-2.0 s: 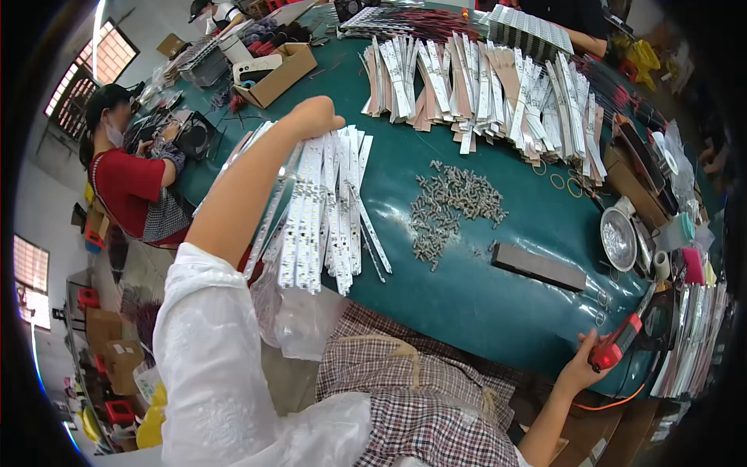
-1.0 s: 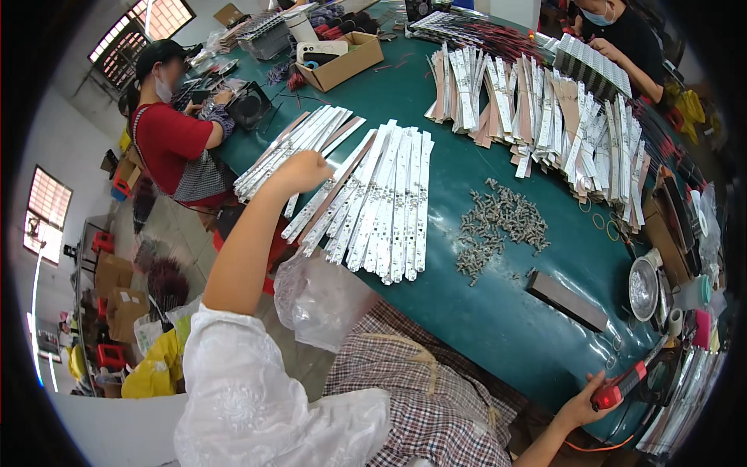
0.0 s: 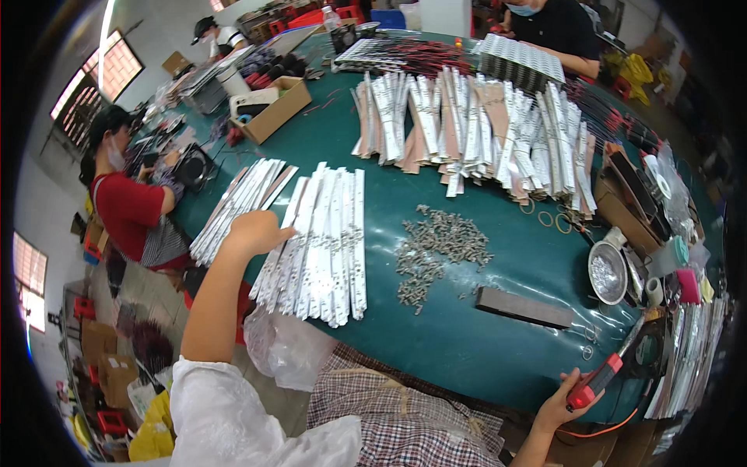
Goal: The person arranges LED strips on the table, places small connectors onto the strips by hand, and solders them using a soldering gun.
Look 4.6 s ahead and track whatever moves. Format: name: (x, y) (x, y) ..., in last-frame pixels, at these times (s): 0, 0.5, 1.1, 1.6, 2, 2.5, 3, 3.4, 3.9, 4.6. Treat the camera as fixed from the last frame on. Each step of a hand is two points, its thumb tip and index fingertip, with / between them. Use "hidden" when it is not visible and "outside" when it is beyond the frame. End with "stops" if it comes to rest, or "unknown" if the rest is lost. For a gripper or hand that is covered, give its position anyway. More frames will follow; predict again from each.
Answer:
red soldering gun: (596, 381) (581, 394) (574, 397) (578, 397) hidden (604, 341) (574, 338) (576, 339) (577, 342) (616, 344)
bundle of white LED strips: (558, 134) (558, 134) (539, 129) (580, 120) (584, 295) (574, 348) (564, 329) (570, 310) (577, 310) (576, 360)
yellow rubber band: hidden hidden hidden (572, 121) hidden hidden hidden hidden (565, 226) (563, 226)
left hand: (293, 231)/(268, 238) (487, 153)/(463, 157) (554, 138)/(539, 138) (597, 138)/(581, 123) (582, 285)/(597, 287) (577, 319)/(590, 317) (553, 340)/(552, 328) (556, 292)/(554, 290) (559, 209)/(554, 204) (554, 379)/(555, 364)
right hand: (579, 374)/(594, 374) (569, 383)/(597, 382) (557, 381)/(590, 383) (565, 381)/(589, 382) (646, 438)/(658, 441) (569, 367)/(613, 351) (551, 367)/(592, 346) (558, 365)/(593, 350) (560, 363)/(594, 353) (605, 366)/(621, 352)

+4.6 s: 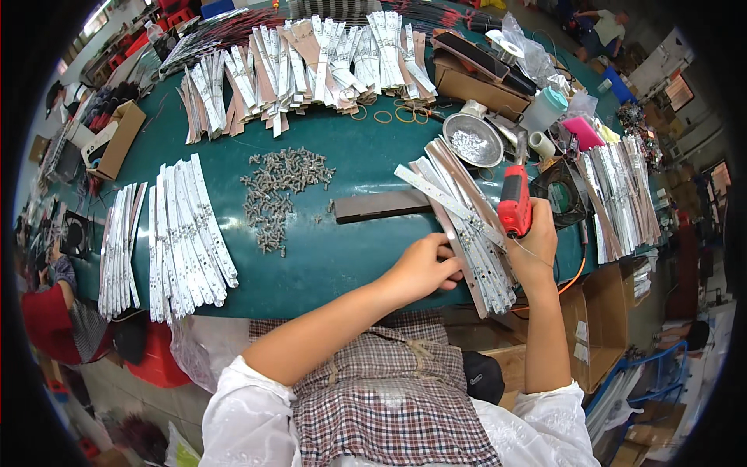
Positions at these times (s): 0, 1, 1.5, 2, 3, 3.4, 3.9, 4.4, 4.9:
red soldering gun: (515, 200) (634, 301) (663, 325) (668, 430) (519, 354) (521, 330) (486, 288) (474, 281) (463, 269)
white LED strip with copper back: hidden (588, 260) (346, 299) (290, 269) (468, 300) (477, 280) (434, 244) (421, 245) (408, 238)
left hand: (463, 261)/(459, 247) (475, 224)/(478, 209) (360, 269)/(372, 292) (336, 278)/(331, 298) (288, 267)/(281, 251) (281, 271)/(275, 259) (287, 255)/(278, 253) (293, 202)/(282, 202) (211, 261)/(202, 244)
right hand: (515, 226)/(525, 205) (581, 300)/(612, 283) (619, 335)/(629, 318) (658, 361)/(689, 319) (451, 338)/(481, 323) (471, 318)/(487, 306) (436, 290)/(451, 275) (429, 290)/(442, 272) (416, 282)/(428, 263)

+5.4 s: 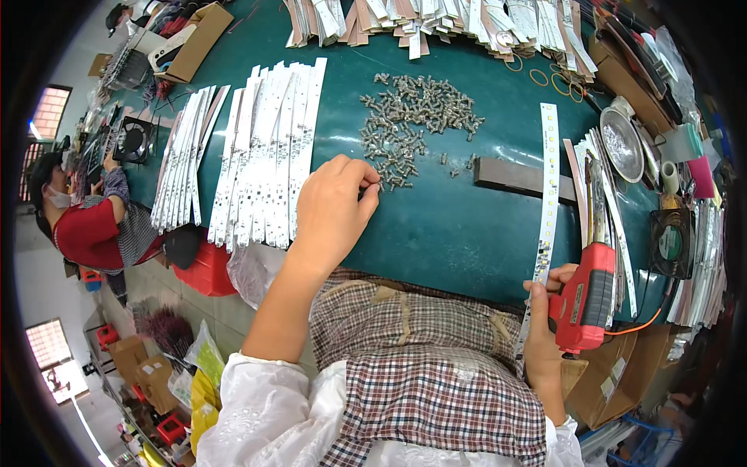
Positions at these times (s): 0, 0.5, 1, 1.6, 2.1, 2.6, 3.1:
red soldering gun: (585, 297) (585, 287) (588, 277) (595, 257) (579, 265) (576, 275) (570, 277)
white LED strip with copper back: (545, 237) (544, 231) (543, 224) (545, 205) (529, 196) (529, 196) (533, 208)
small metal connector: hidden hidden hidden (479, 176) (520, 208) (522, 209) (528, 210)
left hand: (371, 186)/(369, 179) (385, 166)/(388, 149) (382, 147)/(389, 138) (472, 179)/(475, 170) (509, 205)/(514, 202) (513, 200)/(517, 209) (527, 205)/(525, 205)
right hand: (538, 286)/(556, 270) (535, 281)/(557, 264) (534, 273)/(557, 255) (539, 250)/(557, 233) (526, 251)/(545, 236) (523, 257)/(544, 242) (523, 260)/(543, 250)

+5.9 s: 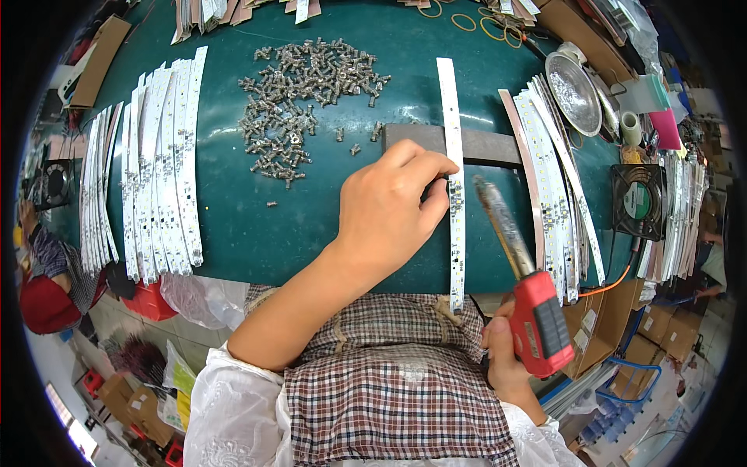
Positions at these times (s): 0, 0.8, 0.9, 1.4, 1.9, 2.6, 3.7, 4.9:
red soldering gun: (539, 320) (591, 191) (597, 197) (672, 317) (646, 309) (593, 272) (603, 261) hidden
white LED strip with copper back: (456, 187) (474, 188) (482, 188) stops
white LED strip with copper back: hidden (567, 182) (570, 184) (650, 279) (630, 256) (563, 216) (563, 212) (615, 151)
left hand: (437, 182)/(448, 168) (465, 211)/(472, 168) (477, 210)/(482, 168) (333, 136)/(326, 132) (341, 145)/(327, 140) (292, 116)/(294, 105) (278, 104)/(278, 98) (549, 225)/(550, 216)
right hand: (489, 322)/(494, 318) (573, 219)/(602, 202) (574, 219)/(603, 204) (652, 282)/(666, 277) (588, 289)/(625, 281) (540, 275)/(570, 253) (539, 268)/(574, 241) (532, 214)/(579, 161)

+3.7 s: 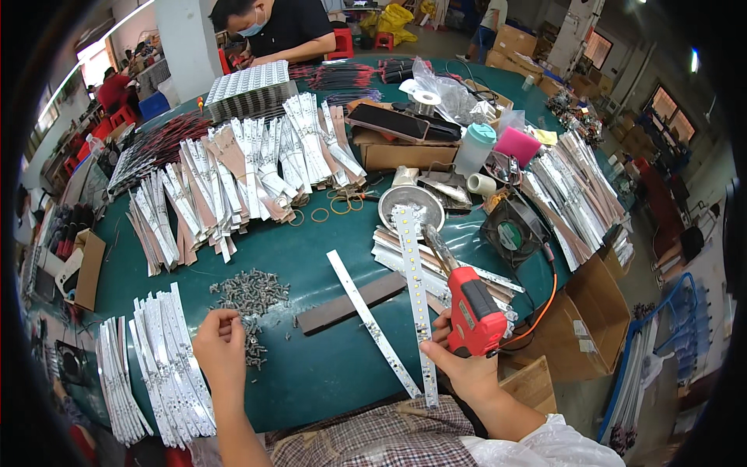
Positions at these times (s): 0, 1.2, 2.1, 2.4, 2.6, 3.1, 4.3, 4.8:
red soldering gun: (473, 311) hidden (452, 317) (474, 301) (467, 311) (457, 324) (432, 320) (443, 319)
white LED strip with copper back: (419, 306) (397, 261) (405, 323) (414, 311) (408, 321) (394, 328) (376, 338) (396, 338)
left hand: (236, 320)/(234, 317) (394, 325)/(393, 319) (402, 335)/(399, 327) (385, 345)/(387, 335) (389, 348)/(389, 341) (382, 346)/(375, 338) (359, 352)/(359, 346) (375, 349)/(374, 337)
right hand: (422, 348)/(442, 315) (385, 324)/(398, 276) (381, 349)/(398, 296) (424, 342)/(442, 315) (420, 354)/(438, 320) (412, 363)/(425, 333) (394, 365)/(407, 328) (404, 366)/(421, 321)

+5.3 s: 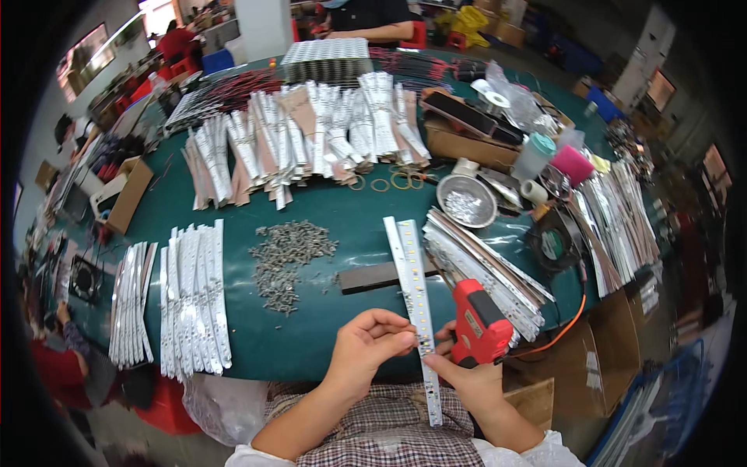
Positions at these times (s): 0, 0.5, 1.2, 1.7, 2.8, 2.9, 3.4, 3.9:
red soldering gun: (480, 322) (467, 328) (476, 302) (472, 297) (471, 309) (469, 312) (495, 328) (486, 370)
white LED strip with copper back: (423, 323) (419, 332) (418, 305) (417, 303) (410, 306) (409, 308) (389, 303) (389, 302)
small metal connector: (416, 336) (409, 340) (411, 321) (411, 319) (408, 319) (407, 321) (387, 303) (387, 299)
left hand: (409, 335)/(402, 321) (403, 334)/(396, 320) (402, 319)/(396, 309) (404, 316)/(397, 307) (403, 317)/(399, 306) (402, 316)/(399, 307) (381, 302)/(373, 291) (376, 306)/(379, 293)
right hand: (426, 356)/(447, 327) (421, 361)/(443, 331) (424, 340)/(444, 309) (421, 335)/(442, 305) (417, 340)/(435, 311) (415, 342)/(431, 312) (453, 345)/(464, 322) (449, 385)/(453, 381)

